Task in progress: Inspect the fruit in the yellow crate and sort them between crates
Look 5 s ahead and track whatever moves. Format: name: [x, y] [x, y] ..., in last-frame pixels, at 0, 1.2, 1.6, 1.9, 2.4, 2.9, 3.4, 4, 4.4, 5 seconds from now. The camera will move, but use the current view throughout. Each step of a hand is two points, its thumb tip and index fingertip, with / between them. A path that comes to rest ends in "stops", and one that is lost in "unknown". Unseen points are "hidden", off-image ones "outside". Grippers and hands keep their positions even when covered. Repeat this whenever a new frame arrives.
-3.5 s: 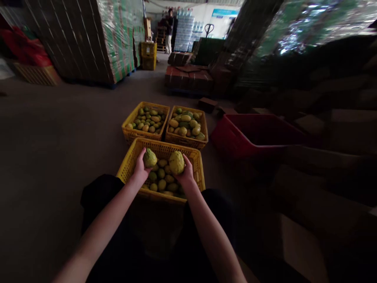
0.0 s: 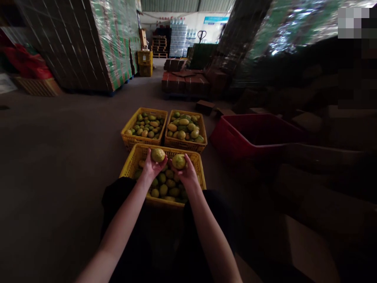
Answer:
small green citron: [158, 156] [163, 162] [157, 155] [154, 158] [155, 154] [155, 156] [156, 158] [152, 156] [154, 157] [156, 159]
left hand: [149, 149]/[159, 149] [167, 168]/[166, 154] [154, 152]/[156, 149] [150, 148]/[158, 151] [152, 147]/[160, 147] [150, 149]/[157, 149] stops
right hand: [184, 155]/[184, 156] [170, 170]/[180, 157] [183, 160]/[189, 152] [183, 156]/[180, 154] [184, 156]/[180, 154] [177, 162]/[177, 152] [172, 162]/[173, 155] [175, 160]/[177, 157] [174, 161]/[177, 153] [184, 156]/[181, 157]

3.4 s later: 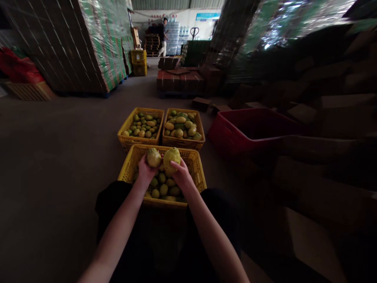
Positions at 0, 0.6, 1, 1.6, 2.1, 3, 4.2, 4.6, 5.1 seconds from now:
small green citron: [154, 158] [149, 157] [152, 158] [154, 159] [161, 162] [158, 163] hidden [155, 158] [156, 159]
large bumpy yellow-green citron: [171, 160] [176, 158] [175, 157] [180, 164] [176, 162] [172, 167] [175, 163] stops
left hand: [149, 150]/[154, 151] [145, 150]/[154, 149] [146, 151]/[156, 149] [147, 151]/[154, 148] [159, 151]/[163, 148] [157, 152]/[160, 151] unknown
right hand: [170, 161]/[171, 154] [173, 159]/[175, 155] [173, 160]/[175, 152] [182, 154]/[179, 156] [176, 155]/[174, 156] [174, 155]/[170, 160] [179, 155]/[176, 155] [181, 157]/[175, 157] [181, 157]/[176, 156]

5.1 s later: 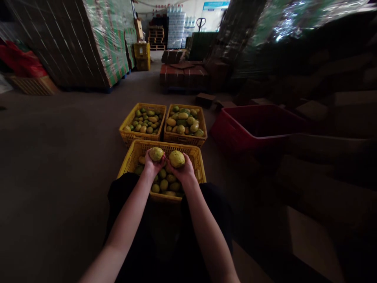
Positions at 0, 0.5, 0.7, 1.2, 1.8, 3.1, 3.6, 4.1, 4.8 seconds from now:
small green citron: [156, 154] [153, 152] [151, 155] [157, 159] [165, 164] [162, 163] [160, 162] [158, 162] hidden
left hand: [151, 149]/[160, 149] [148, 144]/[154, 143] [148, 143]/[154, 143] unknown
right hand: [182, 152]/[177, 151] [174, 157]/[177, 151] [169, 167]/[175, 154] [166, 171]/[171, 152] [174, 171]/[177, 156] [173, 168]/[175, 153] [170, 168]/[173, 154] [167, 166]/[172, 154] [181, 151]/[174, 154]

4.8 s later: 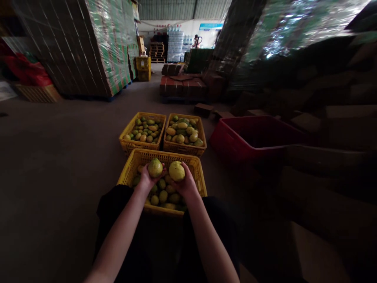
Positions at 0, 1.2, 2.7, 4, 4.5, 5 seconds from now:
small green citron: hidden [158, 164] [153, 171] [155, 168] [157, 178] [156, 172]
large bumpy yellow-green citron: [177, 171] [180, 170] [168, 174] [180, 172] [173, 179] [172, 176]
right hand: [181, 162]/[175, 165] [184, 162]/[180, 165] [164, 180]/[170, 169] [188, 161]/[179, 163] [174, 176]/[171, 170] [178, 165]/[174, 166]

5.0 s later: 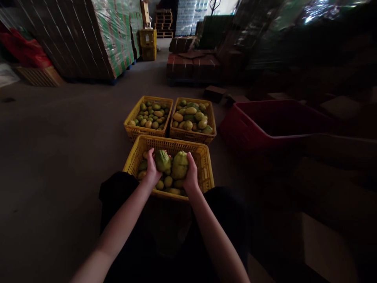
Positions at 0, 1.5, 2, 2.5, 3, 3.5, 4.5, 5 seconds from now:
large bumpy yellow-green citron: [180, 164] [187, 165] [192, 168] [199, 171] [208, 176] [223, 110] [211, 116] [211, 116]
left hand: [153, 148]/[162, 150] [161, 150]/[165, 148] unknown
right hand: [187, 153]/[182, 155] [191, 155]/[183, 153] [193, 158]/[191, 159] [199, 160]/[197, 162] [210, 167]/[206, 169] [218, 113]/[220, 112] [301, 195]/[287, 190] [184, 176]/[181, 177]

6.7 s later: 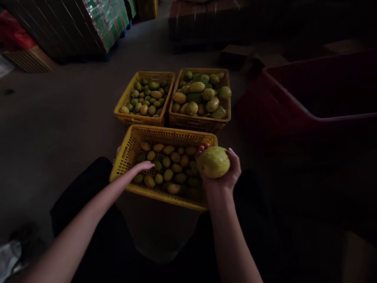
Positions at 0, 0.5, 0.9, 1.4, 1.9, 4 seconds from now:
large green citron: [213, 162] [211, 168] [203, 161] [174, 174] [178, 165] [171, 152]
small yellow citron: hidden hidden hidden [104, 155] [119, 144] [138, 145]
right hand: [227, 147]/[217, 145] [221, 159]/[209, 151] [211, 149]/[200, 146] [179, 160]/[175, 158] [183, 149]/[179, 149] [175, 136]/[173, 139]

